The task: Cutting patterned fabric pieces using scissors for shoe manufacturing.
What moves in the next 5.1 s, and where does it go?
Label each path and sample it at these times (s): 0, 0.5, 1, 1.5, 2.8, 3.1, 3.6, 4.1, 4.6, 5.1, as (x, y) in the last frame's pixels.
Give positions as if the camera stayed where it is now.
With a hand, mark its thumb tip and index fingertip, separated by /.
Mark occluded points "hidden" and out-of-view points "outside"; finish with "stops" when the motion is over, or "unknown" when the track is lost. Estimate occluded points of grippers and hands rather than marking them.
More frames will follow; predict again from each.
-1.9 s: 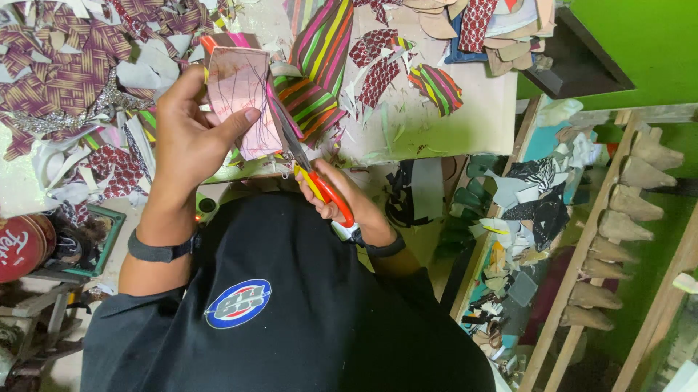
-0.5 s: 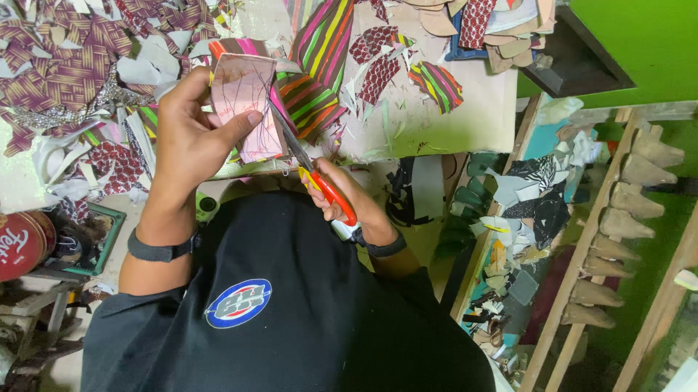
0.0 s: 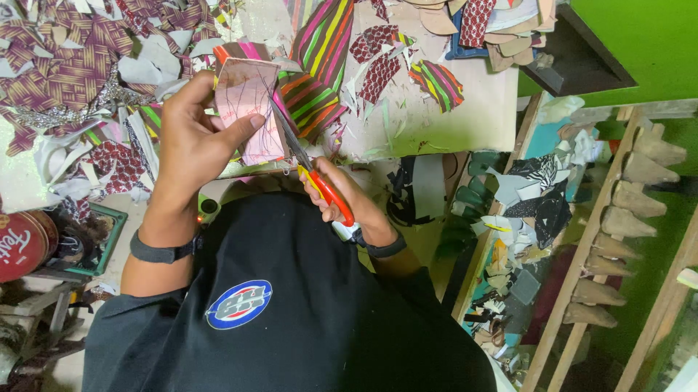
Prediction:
left hand: (261, 118)/(247, 86) (263, 121)/(247, 88) (269, 123)/(235, 78) (269, 127)/(248, 85) (260, 126)/(241, 85) (264, 121)/(244, 74) (272, 120)/(255, 77) (276, 117)/(258, 77) (279, 119)/(259, 76) (276, 120)/(255, 81)
right hand: (317, 216)/(305, 181) (324, 189)/(306, 176) (317, 162)/(299, 181) (315, 216)/(289, 177) (320, 183)/(293, 177) (332, 206)/(298, 179) (345, 214)/(308, 174) (335, 191)/(310, 174) (349, 212)/(312, 172) (339, 179)/(316, 171)

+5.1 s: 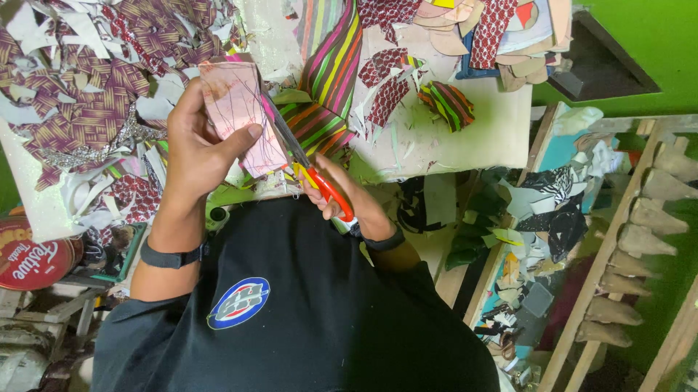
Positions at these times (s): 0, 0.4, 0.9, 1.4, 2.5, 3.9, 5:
pink pattern template: (240, 114) (237, 110) (241, 113) (236, 114) (227, 116) (227, 123) (236, 125)
small striped fabric piece: (243, 111) (240, 109) (244, 112) (240, 114) (231, 116) (231, 122) (239, 125)
left hand: (260, 128)/(237, 91) (255, 123)/(195, 77) (255, 130)/(241, 100) (254, 134)/(233, 87) (247, 137)/(225, 88) (245, 144)/(226, 91) (252, 146)/(231, 91)
right hand: (326, 185)/(307, 177) (322, 207)/(301, 177) (314, 189)/(301, 176) (321, 223)/(292, 176) (319, 223)/(291, 177) (302, 217)/(292, 179) (318, 206)/(298, 183)

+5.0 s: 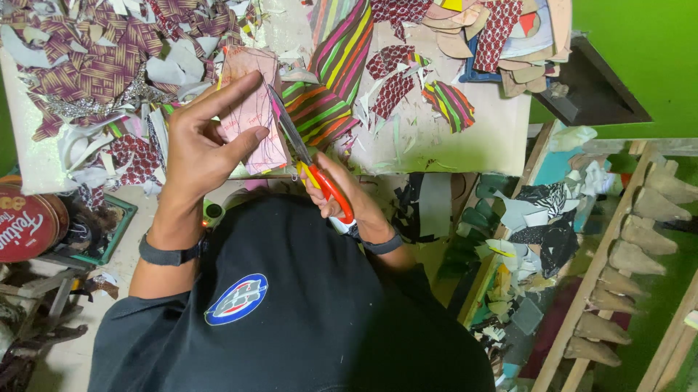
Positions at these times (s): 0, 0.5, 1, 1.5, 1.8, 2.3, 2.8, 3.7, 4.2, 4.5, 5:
red and yellow handled scissors: (309, 164) (326, 162) (366, 150) (397, 142) (396, 136) (396, 124) (393, 123) (394, 119) stops
pink pattern template: (253, 110) (284, 113) (356, 97) (395, 84) (399, 79) (395, 72) (389, 74) (390, 77) (386, 78) (388, 79) (390, 83)
small striped fabric piece: (256, 110) (283, 112) (343, 100) (376, 91) (379, 86) (378, 80) (373, 82) (374, 83) (371, 85) stops
left hand: (265, 133)/(253, 76) (291, 136)/(283, 78) (349, 123)/(345, 66) (383, 116)/(379, 59) (386, 110)/(382, 54) (382, 103)/(377, 45) (379, 105)/(374, 48) (378, 107)/(376, 49) (376, 108)/(372, 51) (377, 108)/(372, 51) (378, 113)/(376, 56)
right hand: (322, 201)/(303, 178) (344, 211)/(321, 171) (393, 164)/(363, 161) (427, 187)/(395, 154) (426, 180)/(405, 154) (429, 170)/(396, 137) (423, 169)/(392, 133) (427, 168)/(391, 134) (423, 167)/(389, 130) (423, 167)/(389, 127) (430, 165)/(389, 135)

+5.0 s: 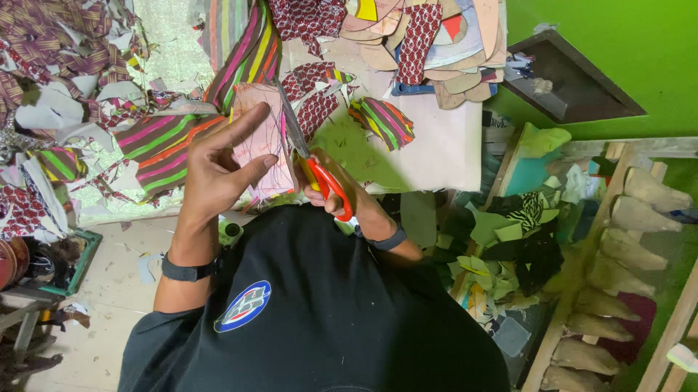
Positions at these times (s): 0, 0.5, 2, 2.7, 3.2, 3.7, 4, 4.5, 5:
red and yellow handled scissors: (308, 158) (313, 154) (303, 142) stops
pink pattern template: (262, 140) (261, 145) (217, 150) (231, 204) (251, 163) (266, 152) stops
small striped fabric piece: (265, 140) hidden hidden (277, 171) (346, 179) (394, 166) (400, 158) (401, 148) (395, 136)
left hand: (274, 163)/(261, 108) (274, 166)/(259, 114) (224, 156)/(197, 117) (232, 188)/(240, 188) (247, 156)/(243, 151) (400, 171)/(402, 170) (402, 156)/(403, 153) (395, 140)/(395, 131) (384, 133)/(383, 113)
right hand: (336, 209)/(305, 177) (329, 174)/(308, 165) (303, 157)/(316, 142) (287, 176)/(282, 175) (369, 178)/(364, 170) (428, 168)/(427, 171) (430, 172)/(430, 168) (430, 166)/(435, 165) (421, 165)/(429, 163)

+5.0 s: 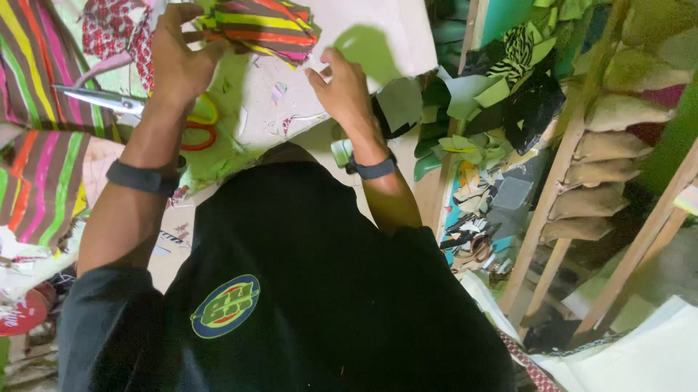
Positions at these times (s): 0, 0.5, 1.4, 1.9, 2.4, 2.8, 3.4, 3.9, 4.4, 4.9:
red and yellow handled scissors: (142, 108) (142, 108) (142, 108) (142, 108) (142, 108) (142, 108) (138, 110) (128, 108) (120, 117) (109, 93)
small striped fabric piece: (262, 24) (199, 46) stops
left hand: (224, 44)/(199, 10) (68, 199)/(54, 183) outside outside outside outside (108, 264)/(89, 258) (73, 266)/(70, 249) outside outside
right hand: (309, 68)/(324, 53) (283, 133)/(291, 114) (200, 239)/(203, 215) (129, 313)/(122, 299) (122, 303)/(119, 285) (161, 217)/(155, 189) (184, 152)/(169, 122) (154, 149)/(152, 124) (130, 178)/(130, 167) (87, 147)/(85, 140)

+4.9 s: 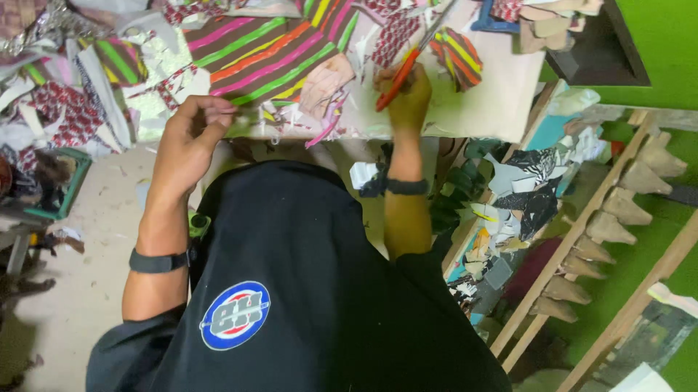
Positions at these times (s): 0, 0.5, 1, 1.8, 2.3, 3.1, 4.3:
red and yellow handled scissors: (414, 54) (378, 53) (389, 63) (382, 88) (409, 99) (403, 111) (316, 96)
pink pattern template: (325, 84) (325, 84) (325, 84) (365, 95) (400, 80) (426, 87) (265, 94)
large striped fabric sheet: (278, 49) (278, 49) (282, 76) (271, 94) (260, 94) (269, 91) (280, 86)
left hand: (226, 119)/(226, 107) (230, 129)/(236, 118) (232, 121)/(218, 100) (234, 145)/(241, 128) (215, 139)/(222, 108) (228, 118)/(230, 116) (234, 133)/(231, 102)
right hand: (389, 73)/(398, 68) (365, 80)/(377, 68) (367, 87)/(382, 86) (370, 106)/(377, 93) (396, 101)/(405, 96) (402, 113)/(407, 100) (304, 116)/(314, 103)

